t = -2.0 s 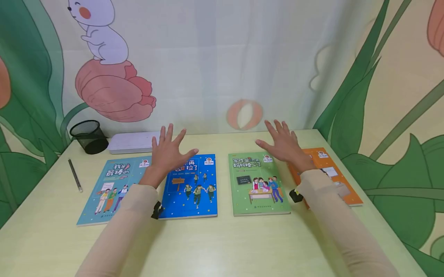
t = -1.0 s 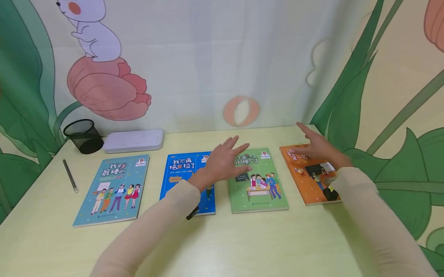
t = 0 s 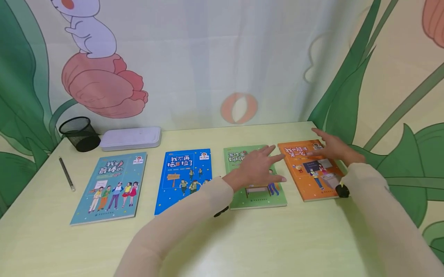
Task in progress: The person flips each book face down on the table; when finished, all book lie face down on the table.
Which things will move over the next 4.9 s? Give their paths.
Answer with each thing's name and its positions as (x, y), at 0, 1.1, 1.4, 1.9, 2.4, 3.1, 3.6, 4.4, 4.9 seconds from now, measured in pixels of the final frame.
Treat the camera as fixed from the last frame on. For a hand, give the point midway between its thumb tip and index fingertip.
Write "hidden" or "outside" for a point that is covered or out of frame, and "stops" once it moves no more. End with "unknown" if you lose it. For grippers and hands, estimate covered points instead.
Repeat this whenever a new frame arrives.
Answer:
left hand: (281, 165) (302, 183) (303, 185) stops
right hand: (303, 140) (302, 142) (302, 142) (301, 141) (300, 141) (301, 141) (304, 140) (310, 134) (309, 131)

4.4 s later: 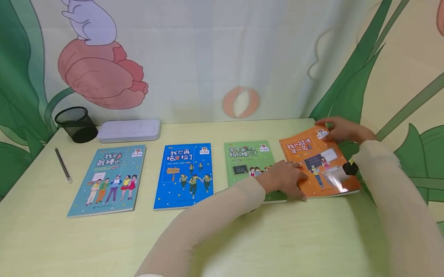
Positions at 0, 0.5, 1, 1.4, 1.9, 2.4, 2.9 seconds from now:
orange book: (318, 162) (320, 160) (321, 160) (323, 157) (322, 141) (318, 134) (316, 133)
left hand: (301, 184) (300, 184) (300, 185) (301, 184) (306, 176) (315, 159) (325, 160)
right hand: (311, 132) (310, 130) (311, 128) (313, 124) (318, 109) (317, 103) (318, 102)

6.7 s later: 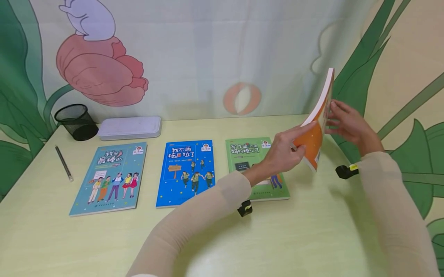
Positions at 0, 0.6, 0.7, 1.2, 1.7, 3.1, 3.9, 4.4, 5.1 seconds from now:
orange book: (317, 125) (318, 125) (317, 125) (314, 123) (312, 124) (313, 144) (315, 154) (315, 158) (315, 158)
left hand: (303, 135) (301, 135) (300, 134) (293, 132) (293, 136) (295, 159) (300, 169) (301, 172) (303, 172)
right hand: (321, 105) (322, 108) (322, 109) (322, 113) (323, 113) (317, 120) (314, 131) (313, 135) (313, 137)

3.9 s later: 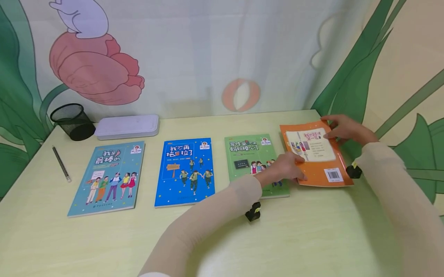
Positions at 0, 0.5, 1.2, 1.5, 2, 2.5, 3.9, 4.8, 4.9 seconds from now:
left hand: (299, 168) (301, 170) (302, 170) (303, 171) (299, 167) (280, 160) (246, 183) (243, 188) (243, 188)
right hand: (314, 128) (314, 132) (313, 134) (313, 134) (312, 136) (295, 126) (259, 133) stops

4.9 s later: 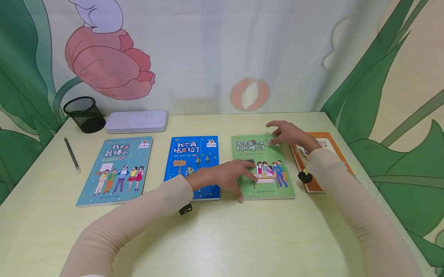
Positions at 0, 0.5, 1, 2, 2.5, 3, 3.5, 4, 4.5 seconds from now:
green book: (262, 165) (262, 165) (262, 165) (263, 164) (264, 164) (264, 160) (265, 150) (263, 143) (262, 138)
left hand: (249, 187) (249, 187) (249, 187) (249, 186) (249, 186) (253, 178) (264, 169) (281, 169) (278, 160)
right hand: (263, 134) (261, 136) (262, 136) (264, 135) (266, 134) (269, 128) (274, 119) (276, 113) (280, 110)

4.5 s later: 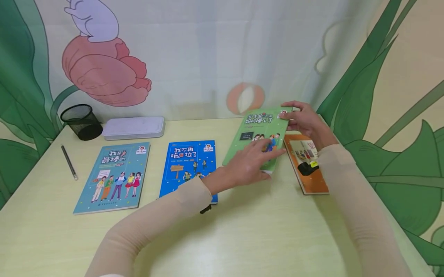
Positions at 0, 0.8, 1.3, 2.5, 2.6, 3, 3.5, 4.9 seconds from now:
green book: (257, 141) (263, 133) (268, 128) (267, 127) (267, 127) (266, 121) (266, 116) (264, 116)
left hand: (274, 163) (265, 155) (257, 149) (254, 137) (253, 136) (249, 130) (247, 125) (244, 122)
right hand: (275, 113) (277, 107) (277, 105) (282, 93) (282, 92) (284, 88) (287, 95) (278, 108)

